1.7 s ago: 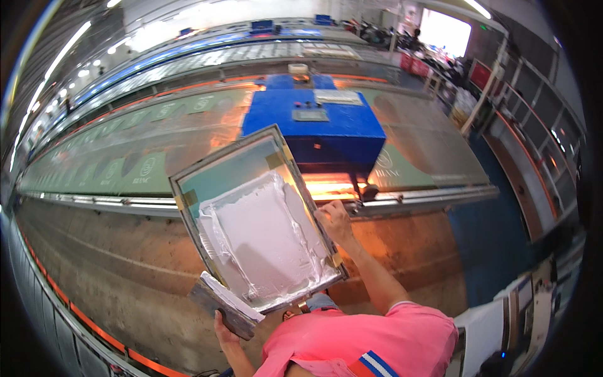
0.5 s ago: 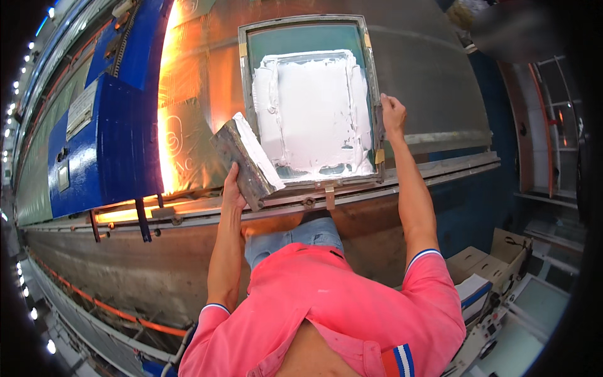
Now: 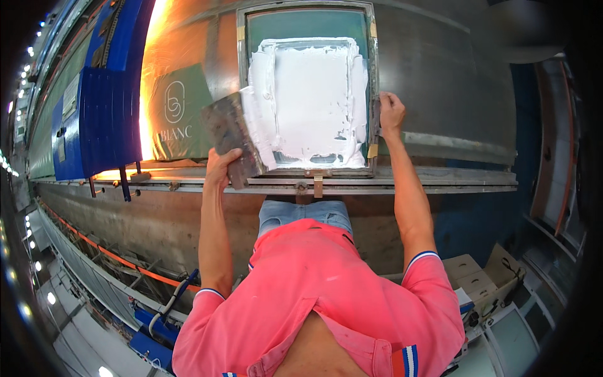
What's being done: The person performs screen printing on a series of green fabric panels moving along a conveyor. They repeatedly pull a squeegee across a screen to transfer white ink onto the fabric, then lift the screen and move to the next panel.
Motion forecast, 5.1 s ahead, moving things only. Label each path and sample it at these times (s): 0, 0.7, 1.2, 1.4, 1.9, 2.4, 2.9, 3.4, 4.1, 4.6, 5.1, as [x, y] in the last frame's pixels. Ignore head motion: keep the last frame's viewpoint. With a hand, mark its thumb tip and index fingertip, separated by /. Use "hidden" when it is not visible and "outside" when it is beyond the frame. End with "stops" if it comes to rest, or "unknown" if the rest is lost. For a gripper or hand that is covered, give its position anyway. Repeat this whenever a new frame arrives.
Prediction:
metal-framed printing screen: [307, 91] [309, 97] [310, 91] [310, 91] [310, 91] [310, 91] [310, 91] [310, 95] [202, 106] [206, 106] [194, 105]
wooden-handled squeegee: [236, 135] [323, 149] [312, 106] [313, 63] [315, 140] [311, 60] [314, 146] [311, 159] [200, 164] [213, 148] [196, 72]
left hand: [240, 147]/[242, 139] [311, 148]/[312, 145] [296, 107]/[299, 104] [294, 66]/[297, 64] [295, 140]/[300, 135] [291, 66]/[295, 62] [292, 148]/[299, 137] [295, 160]/[301, 151] [189, 168]/[191, 160] [196, 154]/[201, 148] [187, 78]/[192, 73]
right hand: [382, 93]/[381, 94] [379, 93]/[378, 94] [340, 97]/[338, 94] [339, 64]/[337, 65] [335, 137]/[334, 137] [335, 65]/[333, 64] [334, 144]/[333, 143] [380, 97]/[384, 96] [259, 103]/[263, 105] [255, 98]/[261, 100] [212, 73]/[212, 69]

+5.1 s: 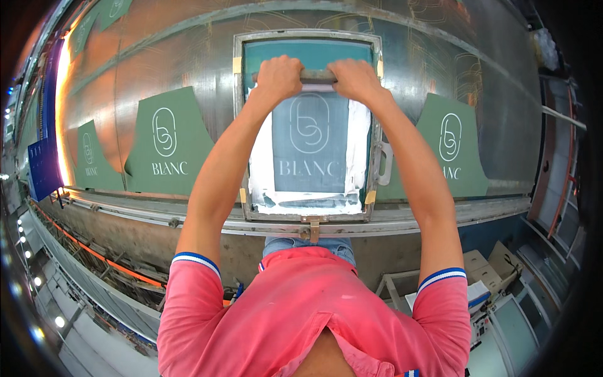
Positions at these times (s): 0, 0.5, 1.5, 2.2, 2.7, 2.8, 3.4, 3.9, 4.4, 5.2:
metal-framed printing screen: [308, 127] [308, 127] [308, 127] [246, 122] [184, 133] [184, 133] [166, 137] stops
wooden-handled squeegee: [309, 76] [308, 199] [307, 201] [250, 200] [190, 195] [189, 193] [166, 131] [177, 147] [172, 125] [183, 193]
left hand: [292, 81]/[297, 75] [289, 198]/[294, 192] [288, 201]/[296, 190] [232, 200]/[239, 191] [177, 195]/[182, 186] [177, 194]/[182, 186] [163, 134]/[167, 130] [167, 150]/[171, 143] [162, 131]/[166, 127] [172, 193]/[177, 185]
right hand: [338, 86]/[336, 80] [329, 198]/[326, 195] [323, 204]/[323, 194] [333, 126]/[335, 123] [247, 129]/[253, 127] [248, 126]/[254, 124] [178, 124]/[185, 112] [195, 147]/[193, 142] [193, 126]/[193, 122] [200, 185]/[205, 163]

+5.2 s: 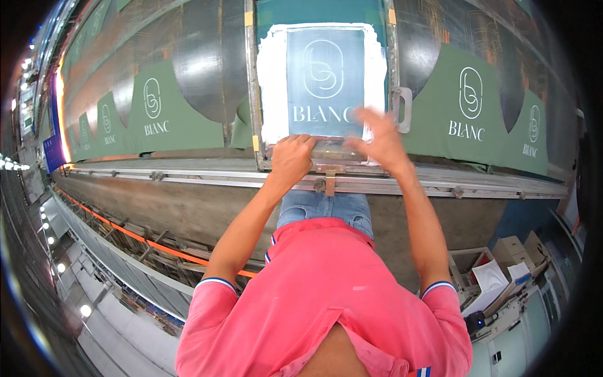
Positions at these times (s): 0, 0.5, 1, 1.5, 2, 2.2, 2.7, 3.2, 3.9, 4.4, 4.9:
metal-framed printing screen: [322, 75] [274, 76] [173, 101] [173, 97] [163, 100] [163, 100] [163, 100] [163, 100] [156, 103] [123, 115] [128, 112]
wooden-handled squeegee: [322, 151] [277, 152] [178, 155] [178, 151] [165, 67] [169, 85] [171, 123] [171, 111] [166, 154] [130, 155] [130, 155]
left hand: [304, 152]/[312, 141] [260, 152]/[268, 140] [168, 156]/[172, 147] [170, 154]/[173, 146] [158, 74]/[165, 67] [162, 90]/[169, 83] [161, 125]/[163, 123] [162, 113]/[168, 106] [157, 153]/[159, 146] [124, 157]/[126, 150] [127, 156]/[128, 149]
right hand: [355, 141]/[361, 116] [366, 74]/[370, 70] [223, 93]/[228, 91] [222, 85]/[231, 81] [176, 70]/[178, 63] [184, 82]/[182, 79] [184, 122]/[184, 118] [184, 108]/[182, 105] [199, 85]/[208, 84] [150, 106]/[156, 104] [157, 99]/[164, 97]

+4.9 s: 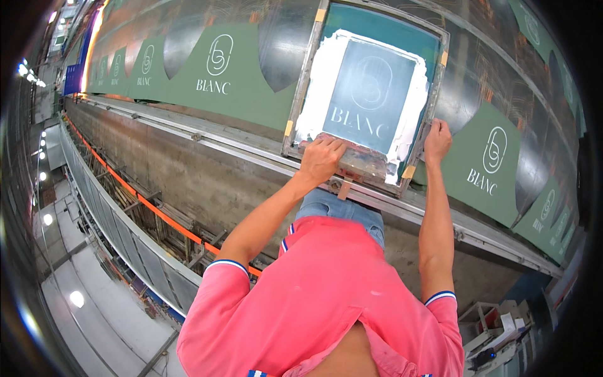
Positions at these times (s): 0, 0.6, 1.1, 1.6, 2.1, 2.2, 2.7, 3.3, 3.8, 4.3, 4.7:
metal-framed printing screen: [367, 92] [367, 90] [367, 90] [367, 90] [367, 90] [367, 90] [298, 68] [227, 62] [217, 59] stops
wooden-handled squeegee: [347, 160] [377, 51] [347, 158] [376, 57] [349, 156] [348, 155] [277, 134] [214, 113] [223, 77] [228, 65] [217, 100]
left hand: [333, 156]/[343, 147] [363, 47]/[370, 47] [330, 151]/[341, 147] [360, 53]/[368, 52] [329, 152]/[341, 144] [328, 150]/[340, 143] [263, 130]/[274, 120] [199, 112]/[209, 106] [210, 81]/[216, 76] [218, 66]/[228, 62] [206, 97]/[212, 95]
right hand: [434, 119]/[434, 119] [403, 64]/[402, 61] [368, 167]/[365, 162] [400, 68]/[399, 64] [367, 160]/[374, 141] [411, 127]/[427, 115] [373, 89]/[374, 93] [279, 72]/[283, 75] [228, 62]/[236, 58] [243, 67]/[243, 64] [231, 100]/[233, 100]

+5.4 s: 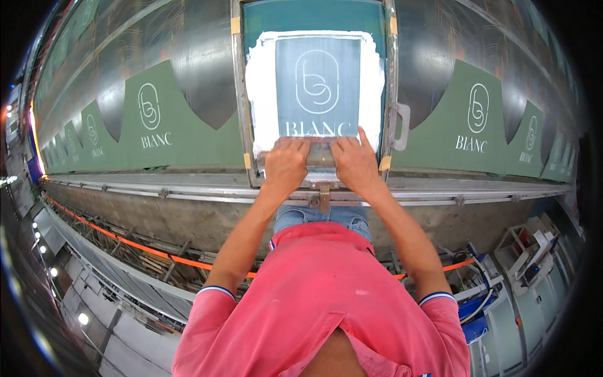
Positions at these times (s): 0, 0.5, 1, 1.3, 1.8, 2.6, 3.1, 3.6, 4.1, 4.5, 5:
metal-framed printing screen: [317, 87] [316, 93] [165, 104] [177, 101] [168, 106] [168, 106] [168, 106] [168, 106] [167, 109] [122, 119] [120, 123]
wooden-handled squeegee: [318, 153] [311, 162] [179, 164] [187, 160] [177, 141] [182, 163] [166, 65] [184, 164] [184, 168] [135, 167] [126, 165]
left hand: [298, 155]/[307, 144] [295, 162]/[305, 152] [164, 168]/[171, 158] [170, 163]/[176, 154] [164, 144]/[169, 139] [172, 164]/[177, 155] [156, 72]/[161, 67] [173, 167]/[177, 159] [174, 167]/[176, 164] [128, 166]/[130, 161] [122, 166]/[123, 163]
right hand: [341, 156]/[335, 146] [403, 93]/[405, 90] [228, 97]/[234, 96] [234, 98]/[239, 98] [177, 104]/[188, 92] [193, 163]/[193, 159] [184, 60]/[185, 59] [197, 172]/[195, 159] [224, 94]/[232, 96] [151, 114]/[157, 113] [142, 116]/[148, 113]

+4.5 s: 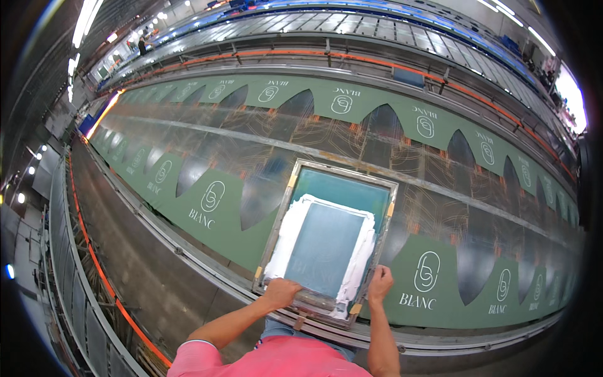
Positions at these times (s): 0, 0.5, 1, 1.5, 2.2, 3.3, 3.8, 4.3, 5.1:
metal-framed printing screen: [325, 243] [304, 241] [303, 239] [303, 239] [303, 239] [299, 239] [215, 196] stops
wooden-handled squeegee: [303, 299] [283, 288] [287, 262] [309, 221] [312, 213] [274, 283] [194, 237] [195, 236] [199, 229]
left hand: [292, 292]/[298, 289] [272, 284]/[276, 281] [276, 259]/[280, 259] [300, 219]/[307, 217] [300, 211]/[302, 211] [263, 278]/[272, 276] [182, 232]/[190, 230] [185, 231]/[192, 230] [194, 226]/[196, 225]
right hand: [380, 266]/[379, 267] [360, 259]/[360, 260] [328, 243]/[330, 240] [328, 228]/[327, 226] [330, 220]/[330, 219] [359, 256]/[360, 259] [249, 217]/[251, 221] [242, 206]/[249, 207] [209, 235]/[210, 231]

